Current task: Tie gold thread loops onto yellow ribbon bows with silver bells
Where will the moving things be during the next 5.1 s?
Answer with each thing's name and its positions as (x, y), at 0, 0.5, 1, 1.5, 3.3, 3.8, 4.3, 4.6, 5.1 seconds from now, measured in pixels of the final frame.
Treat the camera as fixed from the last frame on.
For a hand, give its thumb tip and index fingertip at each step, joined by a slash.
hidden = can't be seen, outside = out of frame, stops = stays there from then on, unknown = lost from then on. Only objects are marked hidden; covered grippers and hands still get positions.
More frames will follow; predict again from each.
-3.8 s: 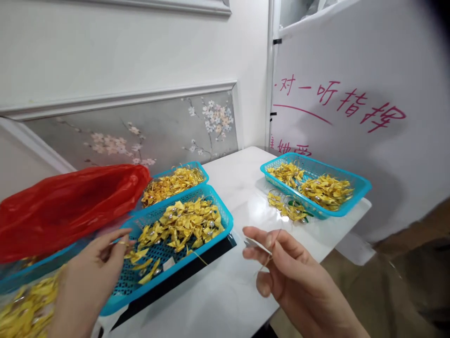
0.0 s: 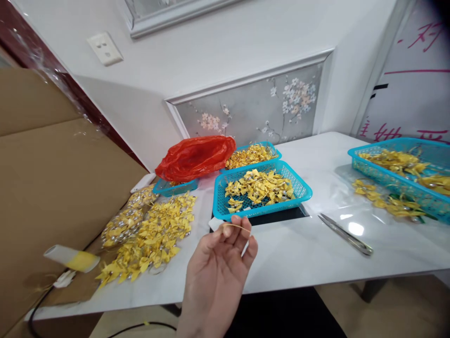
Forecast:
gold thread: (240, 228) (233, 231) (254, 237) hidden hidden hidden hidden hidden hidden
yellow ribbon bow with silver bell: (236, 203) (236, 203) (236, 203) (236, 203) (236, 203) (234, 192) (257, 245) (260, 283) outside
left hand: (222, 229)/(216, 234) (214, 230)/(209, 235) (233, 228)/(238, 234) (261, 225)/(267, 229) (237, 236)/(242, 236) (239, 180)/(238, 175) (244, 214)/(248, 221) (237, 253)/(237, 261) outside/(200, 312)

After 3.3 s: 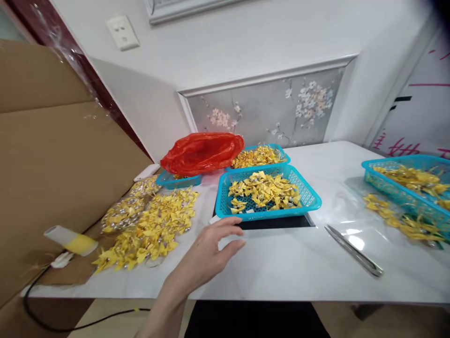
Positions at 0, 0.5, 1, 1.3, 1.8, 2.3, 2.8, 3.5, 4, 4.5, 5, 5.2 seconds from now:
yellow ribbon bow with silver bell: (238, 204) (239, 190) (265, 250) (258, 300) outside outside outside outside outside outside outside outside
left hand: (239, 238)/(244, 238) (244, 180)/(244, 174) (249, 216)/(254, 224) (239, 256)/(241, 266) outside/(197, 316) outside/(189, 327) outside/(208, 328) outside/(209, 313) outside outside outside outside/(209, 322)

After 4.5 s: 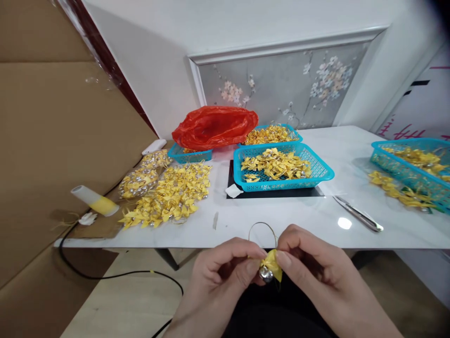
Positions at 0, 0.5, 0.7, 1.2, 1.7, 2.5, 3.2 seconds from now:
yellow ribbon bow with silver bell: (269, 266) (270, 270) (250, 261) (227, 250) (233, 246) (255, 257) (256, 259)
left hand: (260, 258)/(270, 267) (263, 265)/(259, 258) (253, 263)/(246, 245) (243, 254)/(230, 237) (245, 255)/(234, 228) (250, 249)/(243, 249) (256, 279)/(248, 248)
right hand: (277, 250)/(281, 272) (289, 250)/(280, 236) (285, 258)/(279, 268) (259, 258)/(243, 270) (260, 251)/(246, 256) (271, 256)/(253, 260) (279, 259)/(260, 260)

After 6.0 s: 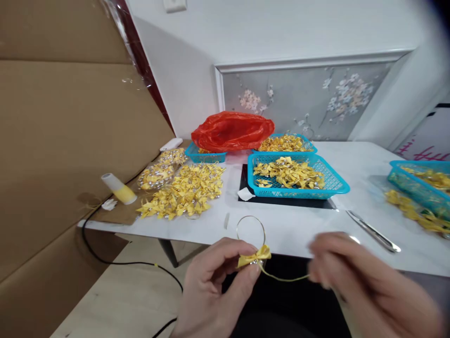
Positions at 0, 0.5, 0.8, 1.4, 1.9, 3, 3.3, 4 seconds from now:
gold thread: (285, 280) (276, 273) (272, 270) (283, 257) (271, 287) (273, 279) stops
yellow ribbon bow with silver bell: (255, 258) (256, 255) (260, 255) (262, 256) (263, 258) (265, 255) stops
left hand: (257, 262)/(257, 253) (265, 259)/(256, 248) (261, 263)/(256, 252) (263, 265)/(259, 254) (265, 265)/(260, 255) (269, 264)/(260, 255) (267, 266)/(258, 252) (259, 259)/(257, 244)

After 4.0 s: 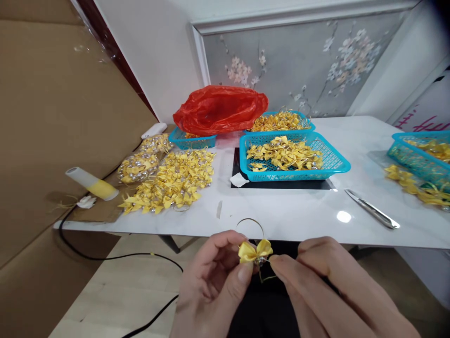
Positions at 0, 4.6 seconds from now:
gold thread: (266, 279) (259, 303)
left hand: (249, 259)/(246, 242) (250, 256)/(247, 255)

